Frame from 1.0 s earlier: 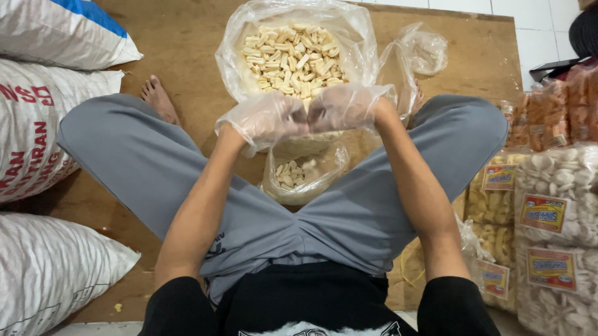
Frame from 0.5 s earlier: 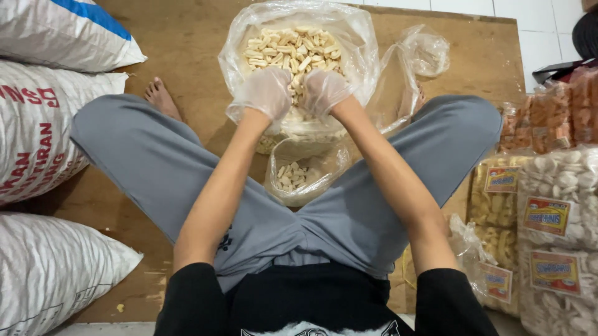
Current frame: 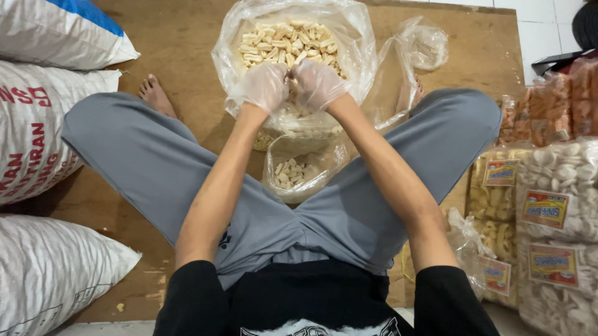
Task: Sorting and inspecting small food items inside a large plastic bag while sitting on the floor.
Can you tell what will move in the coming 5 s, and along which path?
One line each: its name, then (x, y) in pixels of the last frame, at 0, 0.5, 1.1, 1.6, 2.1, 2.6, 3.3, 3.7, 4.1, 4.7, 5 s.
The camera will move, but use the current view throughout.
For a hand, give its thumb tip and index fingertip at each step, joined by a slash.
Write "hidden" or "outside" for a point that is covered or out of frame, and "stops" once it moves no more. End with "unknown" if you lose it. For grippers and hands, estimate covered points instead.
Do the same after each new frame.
left hand: (282, 71)/(283, 81) (304, 103)/(299, 102) (279, 103)/(283, 101) (285, 84)/(287, 84) (287, 70)/(292, 77) (305, 140)/(305, 132) (315, 165)/(309, 155) (295, 106)/(291, 94) (290, 92)/(288, 95) (280, 90)/(278, 93) (285, 86)/(285, 88)
right hand: (292, 83)/(295, 85) (309, 110)/(314, 112) (309, 101)/(312, 98) (286, 89)/(286, 87) (305, 77)/(300, 87) (325, 142)/(331, 136) (327, 165)/(336, 152) (314, 102)/(320, 91) (303, 90)/(309, 90) (293, 99)/(298, 99) (295, 97)/(299, 97)

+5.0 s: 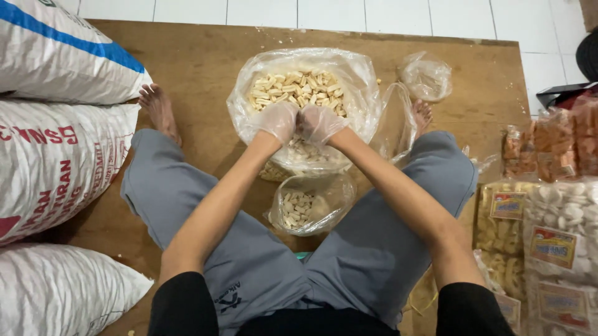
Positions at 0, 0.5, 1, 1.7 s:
small pale cracker stick: hidden (316, 106) (316, 181) hidden
left hand: (292, 117)/(292, 119) (315, 109)/(325, 98) (309, 146)/(306, 144) (298, 122)/(293, 125)
right hand: (302, 129)/(306, 128) (298, 121)/(304, 114) (325, 180)/(324, 172) (306, 133)/(313, 130)

